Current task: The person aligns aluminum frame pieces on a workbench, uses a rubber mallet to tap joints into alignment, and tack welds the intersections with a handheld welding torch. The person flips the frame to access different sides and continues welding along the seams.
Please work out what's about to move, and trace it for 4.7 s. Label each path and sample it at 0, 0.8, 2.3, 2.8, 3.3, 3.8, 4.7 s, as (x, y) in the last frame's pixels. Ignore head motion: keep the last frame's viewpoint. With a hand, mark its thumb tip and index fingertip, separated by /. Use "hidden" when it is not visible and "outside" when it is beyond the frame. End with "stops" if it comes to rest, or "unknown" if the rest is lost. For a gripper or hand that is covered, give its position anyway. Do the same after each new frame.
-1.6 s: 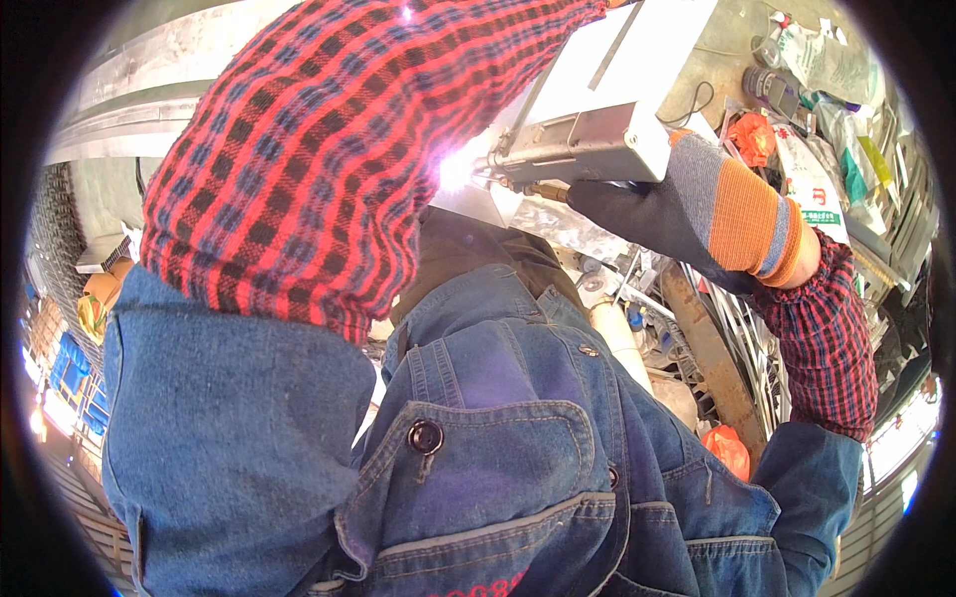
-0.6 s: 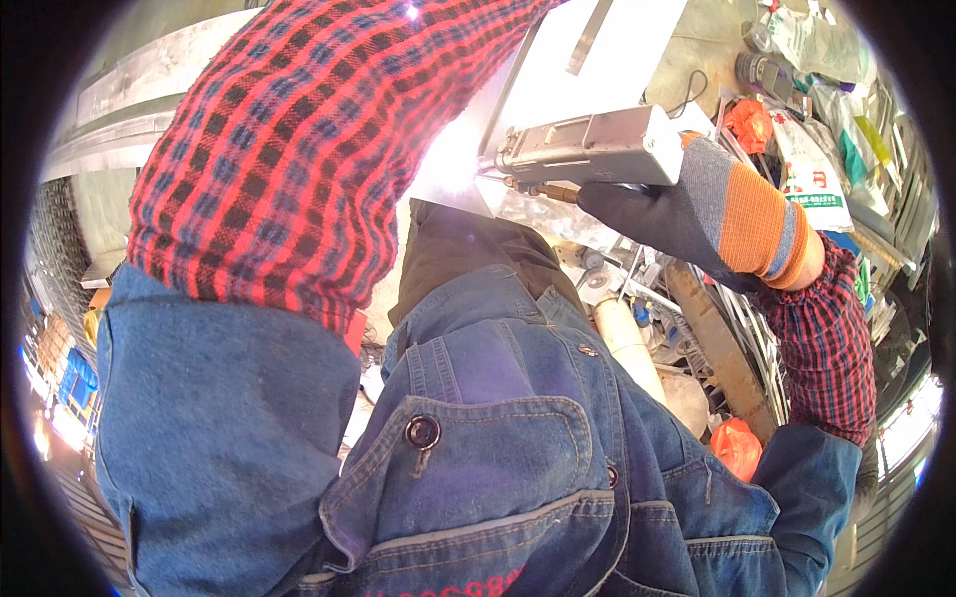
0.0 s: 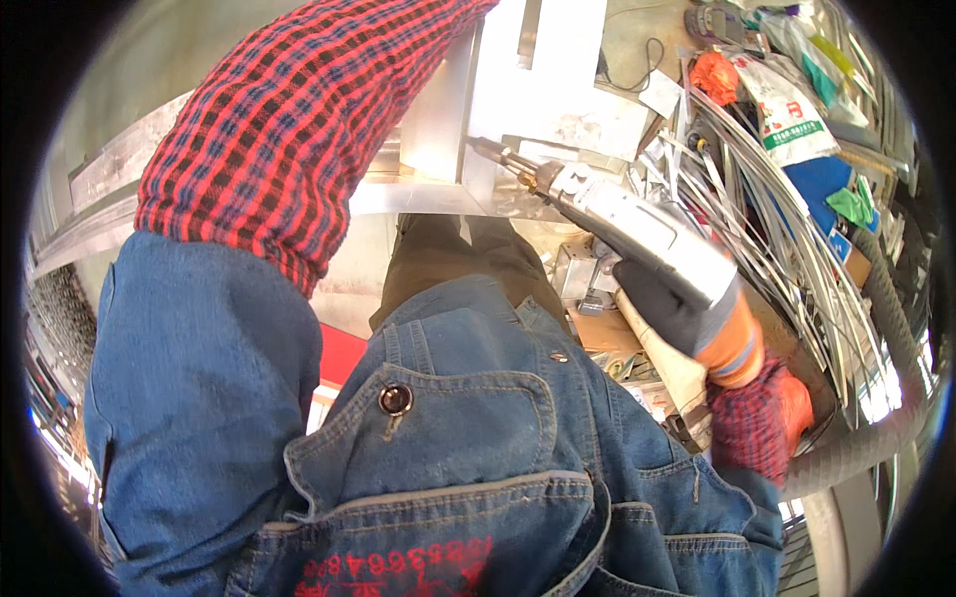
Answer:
handheld welding torch: (627, 227) (560, 272) (552, 259) (552, 267) (559, 268) (564, 276) (573, 282)
left hand: outside (258, 94)/(219, 101) (266, 89)/(239, 102) (264, 90)/(238, 103) (264, 88)/(235, 99) stops
right hand: (630, 275)/(619, 236) (548, 306)/(549, 287) (534, 291)/(542, 275) (532, 297)/(538, 286) (542, 300)/(544, 284) (544, 306)/(546, 281) (551, 307)/(552, 282)

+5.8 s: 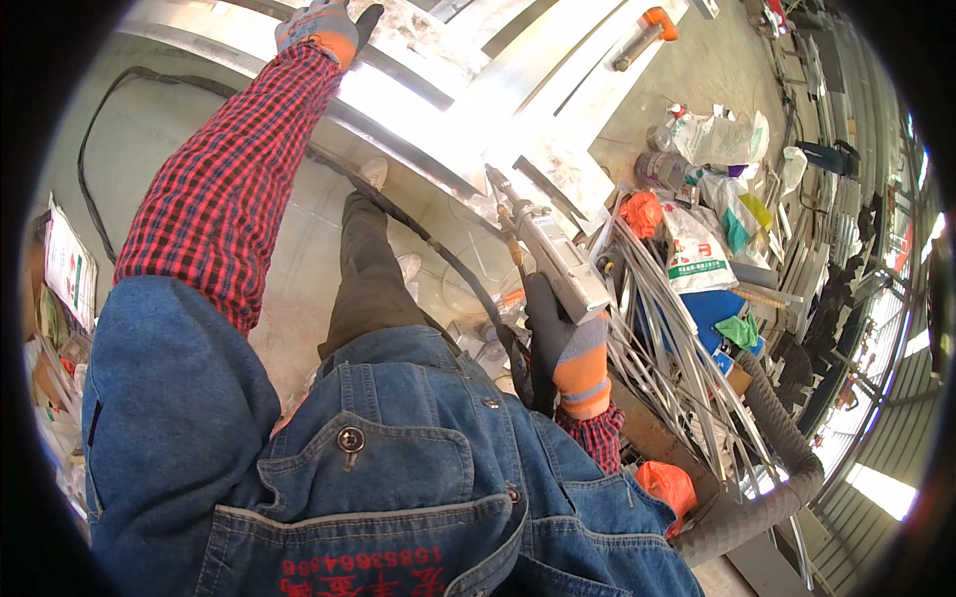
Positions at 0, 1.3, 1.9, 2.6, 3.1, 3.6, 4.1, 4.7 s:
handheld welding torch: (557, 260) (554, 259) (556, 271) (556, 291) (597, 261) (642, 205) (611, 177) (607, 164)
left hand: (375, 12)/outside (376, 11)/(336, 1) (375, 11)/(335, 0) (365, 20)/(334, 9) (371, 19)/(337, 22) (375, 22)/(344, 23) (376, 28)/(345, 29) (388, 35)/(358, 32)
right hand: (532, 283)/(534, 277) (532, 279)/(530, 273) (530, 293)/(531, 284) (529, 311)/(533, 301) (559, 286)/(558, 276) (623, 218)/(604, 215) (596, 180)/(584, 176) (600, 168)/(567, 169)

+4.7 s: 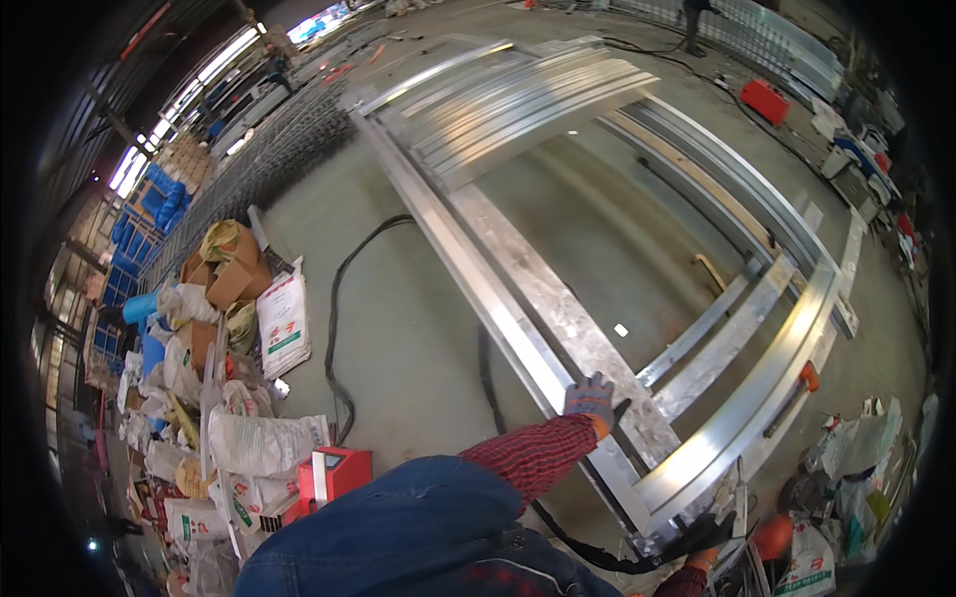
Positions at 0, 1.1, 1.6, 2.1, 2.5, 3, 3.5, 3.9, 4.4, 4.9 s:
handheld welding torch: (739, 510) hidden (738, 491) stops
aluminum slat: (550, 130) (550, 130) (550, 130) (550, 130) (563, 126) (614, 177) (670, 232) (674, 216) (655, 212) (713, 309)
aluminum slat: hidden hidden hidden hidden (553, 121) (598, 166) (661, 229) (669, 215) (663, 220) (657, 225)
left hand: (626, 403)/(608, 387) (472, 403)/(456, 383) (462, 243)/(440, 225) (471, 190)/(457, 171) (480, 193)/(471, 177) (523, 229)/(532, 241) (577, 297)/(567, 295) (587, 310)/(588, 278) (592, 261)/(586, 252) (592, 356)/(606, 389)
right hand: (735, 512)/(711, 511) (690, 468)/(710, 471) (587, 446)/(616, 439) (544, 441)/(577, 434) (542, 435)/(578, 433) (541, 428)/(579, 429) (537, 427)/(572, 417) (536, 412)/(569, 406) (587, 459)/(609, 462) (580, 492)/(611, 485)

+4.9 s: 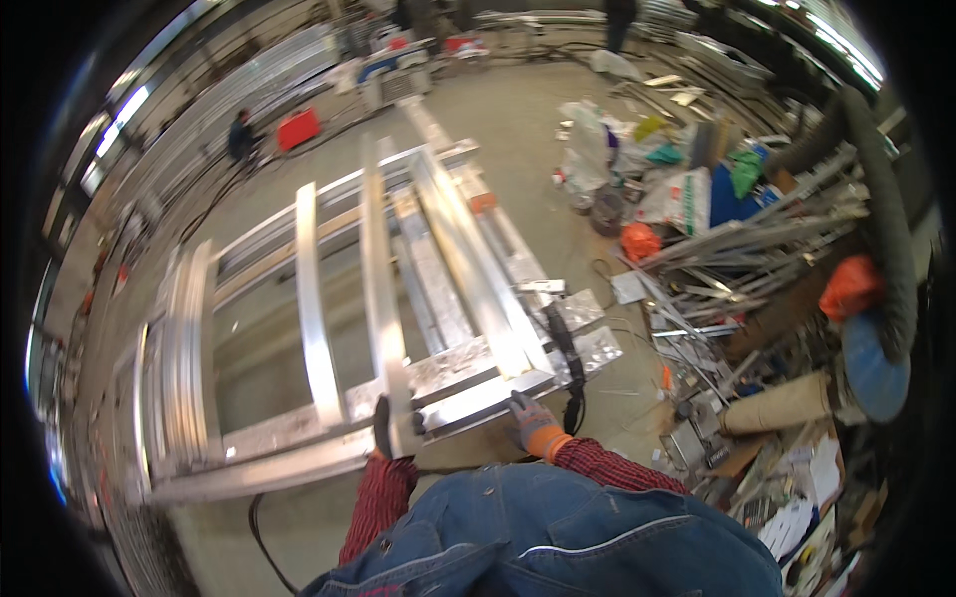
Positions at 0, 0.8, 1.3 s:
aluminum slat: (379, 284) (408, 275) (416, 266)
left hand: (378, 395)/(409, 391) (442, 367)/(428, 372) (464, 359)/(437, 369)

